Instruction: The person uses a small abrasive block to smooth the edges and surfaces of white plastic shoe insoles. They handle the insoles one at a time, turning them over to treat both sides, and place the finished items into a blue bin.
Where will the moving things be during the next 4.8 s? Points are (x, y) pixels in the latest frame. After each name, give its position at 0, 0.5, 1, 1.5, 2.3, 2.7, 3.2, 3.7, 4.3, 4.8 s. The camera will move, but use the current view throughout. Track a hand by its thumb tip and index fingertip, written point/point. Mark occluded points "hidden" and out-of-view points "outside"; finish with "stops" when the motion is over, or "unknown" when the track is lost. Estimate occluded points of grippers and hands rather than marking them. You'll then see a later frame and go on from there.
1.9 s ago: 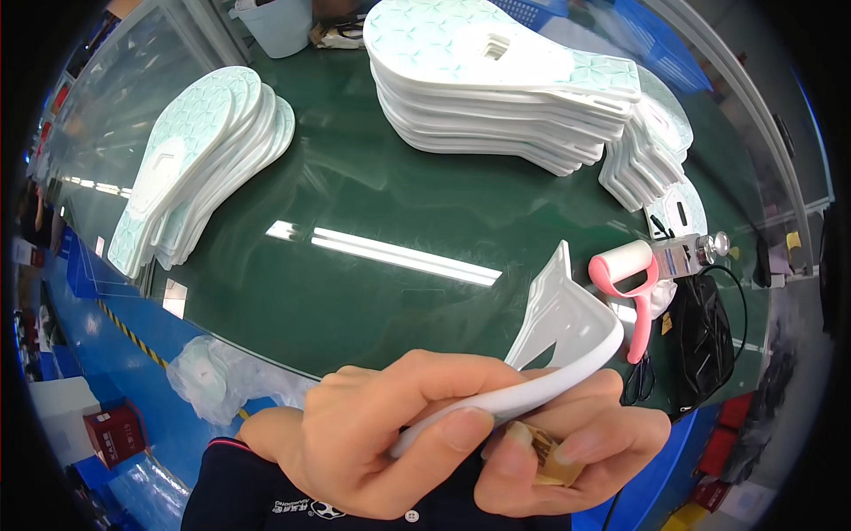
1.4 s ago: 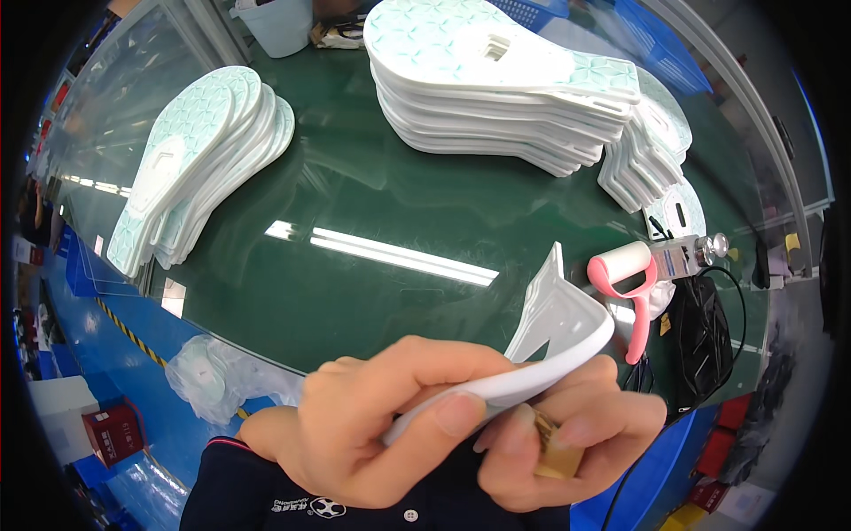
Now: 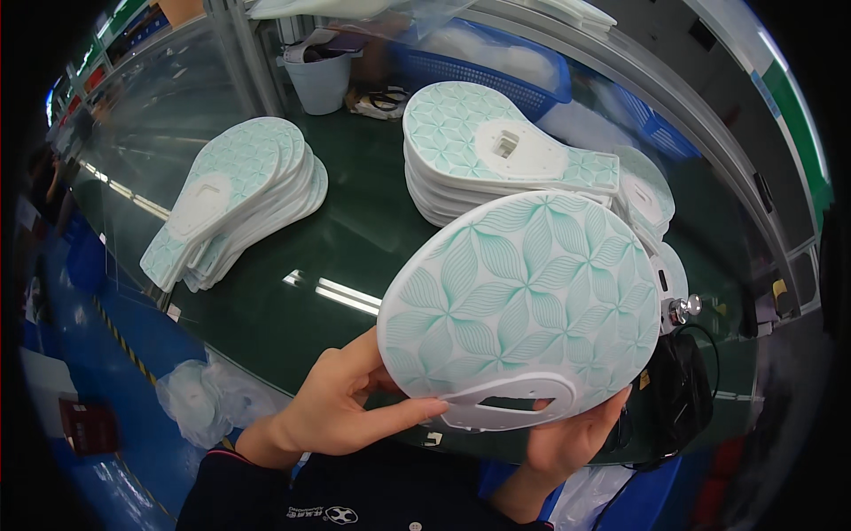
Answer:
white insole-shaped pad with teal leaf pattern: (519, 316) (533, 339) (510, 334) (502, 330) (475, 325) (466, 314) (552, 302) (576, 303) (532, 254) (480, 311)
left hand: (437, 408)/(436, 324) (434, 437)/(443, 370) (421, 421)/(428, 346) (437, 390)/(428, 321) (272, 340)/(336, 286) (259, 292)/(316, 245) (421, 413)/(463, 352) (433, 449)/(499, 408) (486, 460)/(427, 243) (330, 290)/(409, 258)
right hand: (622, 395)/(616, 348) (620, 414)/(613, 368) unknown

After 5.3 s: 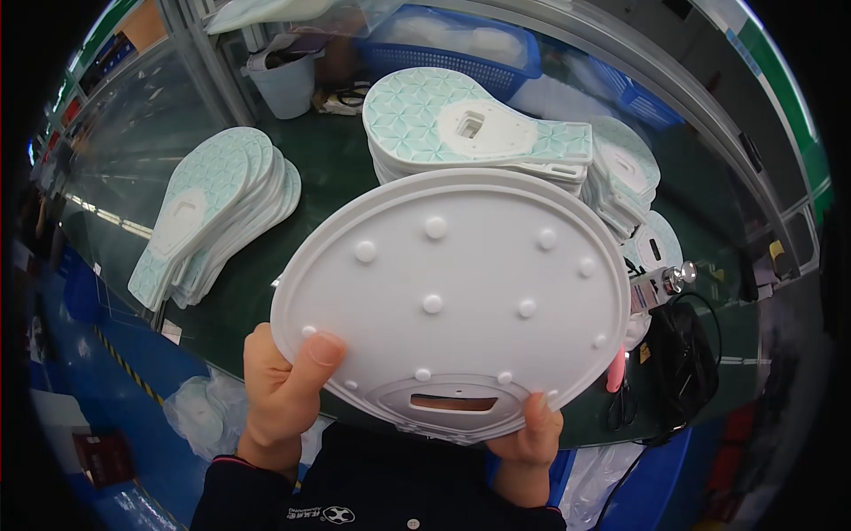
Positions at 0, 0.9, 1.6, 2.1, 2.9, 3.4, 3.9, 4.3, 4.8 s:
white insole-shaped pad with teal leaf pattern: (449, 308) (560, 297) (534, 298) (454, 362) (471, 364) (475, 351) stops
left hand: (318, 343)/(348, 314) (450, 506)/(484, 408) (452, 480)/(444, 358) (430, 412)/(437, 367) (441, 418)/(449, 377) (455, 415)/(457, 377) (453, 417)/(458, 386) stops
right hand: (533, 403)/(494, 338) (731, 244)/(594, 170) (657, 234)/(565, 178) (550, 338)/(557, 322) (570, 388)/(580, 377) (471, 428)/(502, 417) (468, 426)/(496, 425) (469, 429)/(504, 429) (460, 428)/(490, 430)

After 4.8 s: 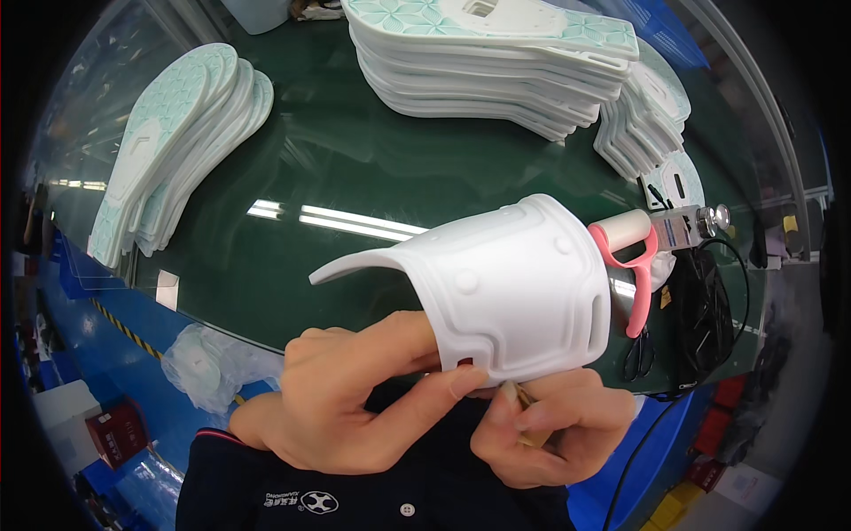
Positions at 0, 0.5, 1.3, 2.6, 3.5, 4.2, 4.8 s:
white insole-shaped pad with teal leaf pattern: (503, 287) (493, 284) (471, 292) (479, 337) (478, 370) (484, 325) (447, 293)
small tan abrasive piece: (533, 422) (543, 416) hidden (591, 269) (591, 269) (591, 269) hidden
pink lint roller: (632, 255) (632, 255) (632, 255) (632, 255) (632, 255) (627, 251) (601, 355)
left hand: (463, 375)/(467, 336) (462, 372)/(459, 327) (433, 374)/(438, 329) (384, 405)/(386, 341) (411, 417)/(413, 417) (415, 364)/(435, 334) (409, 342)/(420, 321)
right hand: (472, 395)/(516, 405) (500, 394)/(541, 422) (546, 381)/(603, 387) (550, 372)/(544, 257) (505, 409)/(654, 329) (636, 289)/(655, 270) (625, 401)/(652, 367)

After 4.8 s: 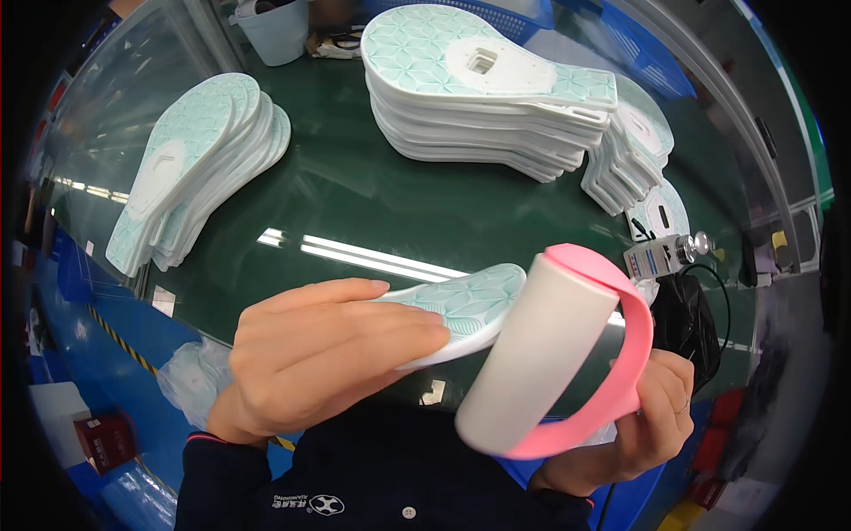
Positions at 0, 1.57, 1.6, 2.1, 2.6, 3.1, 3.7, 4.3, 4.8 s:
white insole-shaped pad with teal leaf pattern: (449, 312) (463, 344) (465, 343) (460, 347) (455, 346) (452, 344) (460, 343) (467, 343) (485, 347)
small tan abrasive piece: hidden (577, 310) (581, 312) (554, 439) (506, 449) (524, 435) (527, 429) (532, 430) (558, 430)
pink lint roller: (578, 365) (606, 271) stops
left hand: (418, 351)/(429, 334) (408, 396)/(417, 367) (408, 397)/(418, 368) (415, 406)/(425, 379) (413, 404)/(425, 387) (412, 401)/(425, 387) (414, 397)/(431, 382) (423, 399)/(443, 381) (425, 405)/(455, 372)
right hand: (602, 404)/(623, 373) (586, 306)/(591, 309) (591, 309)/(597, 310) (522, 445)/(570, 429) (473, 433)/(550, 429) (470, 438)/(545, 427) (465, 420)/(527, 428) (461, 421)/(523, 421) (497, 449)/(576, 396)

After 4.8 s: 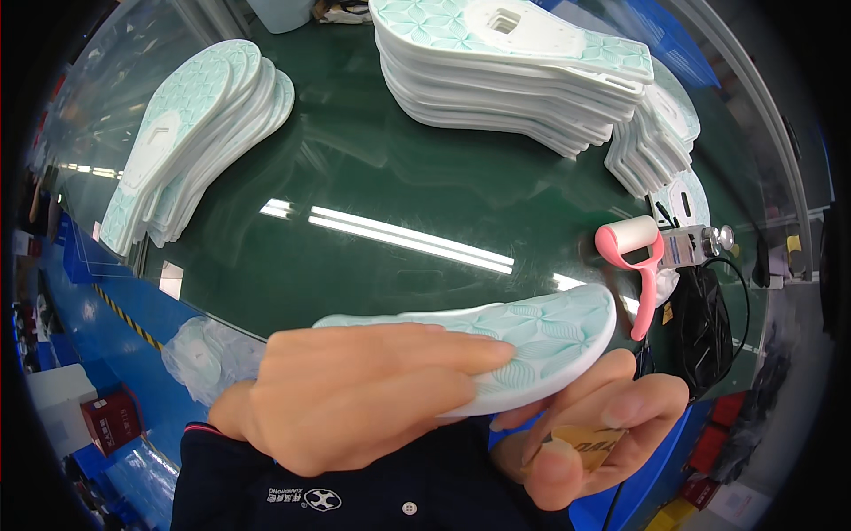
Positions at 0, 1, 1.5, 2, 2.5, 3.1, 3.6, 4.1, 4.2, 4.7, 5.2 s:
white insole-shaped pad with teal leaf pattern: (505, 340) (481, 329) (480, 330) (483, 323) (484, 319) (481, 315) (482, 315) (484, 325) stops
small tan abrasive piece: (585, 445) (538, 456) (534, 452) (531, 444) (544, 437) (532, 435) (535, 431) (605, 429) (607, 430) (589, 436) (549, 461)
left hand: (433, 403)/(471, 371) (466, 402)/(478, 390) (469, 405)/(470, 390) (465, 385)/(467, 373) (469, 379)/(470, 364) (470, 378)/(472, 363) (467, 368)/(476, 355) (456, 392)/(464, 379) (458, 398)/(464, 385) (473, 395)/(476, 395) (474, 404)/(481, 389)
right hand: (514, 462)/(608, 406) (480, 441)/(566, 442) (488, 436)/(561, 444) (465, 413)/(531, 429) (470, 409)/(540, 422) (465, 404)/(533, 414) (465, 400)/(528, 407) (546, 460)/(630, 400) (546, 461)/(630, 409) (569, 454)/(618, 385) (506, 436)/(592, 434)

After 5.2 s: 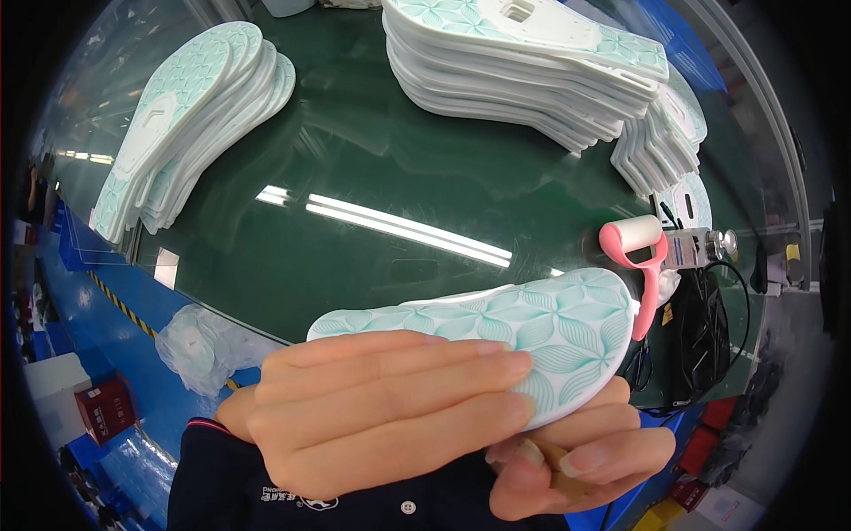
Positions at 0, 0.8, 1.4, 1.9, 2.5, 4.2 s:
white insole-shaped pad with teal leaf pattern: (499, 332) (506, 330) (500, 328) (505, 326) (506, 326) (428, 283)
small tan abrasive piece: (561, 470) (553, 460) (554, 452) (562, 450) (566, 448) (513, 346)
left hand: (483, 409)/(493, 395) (488, 395)/(497, 381) (481, 390)/(496, 380) (474, 388)/(492, 377) (482, 389)/(500, 381) (387, 216)/(398, 173)
right hand: (516, 443)/(607, 444) (511, 436)/(573, 440) (484, 405)/(565, 421) (503, 399)/(581, 419) (503, 392)/(563, 420) (487, 365)/(505, 321)

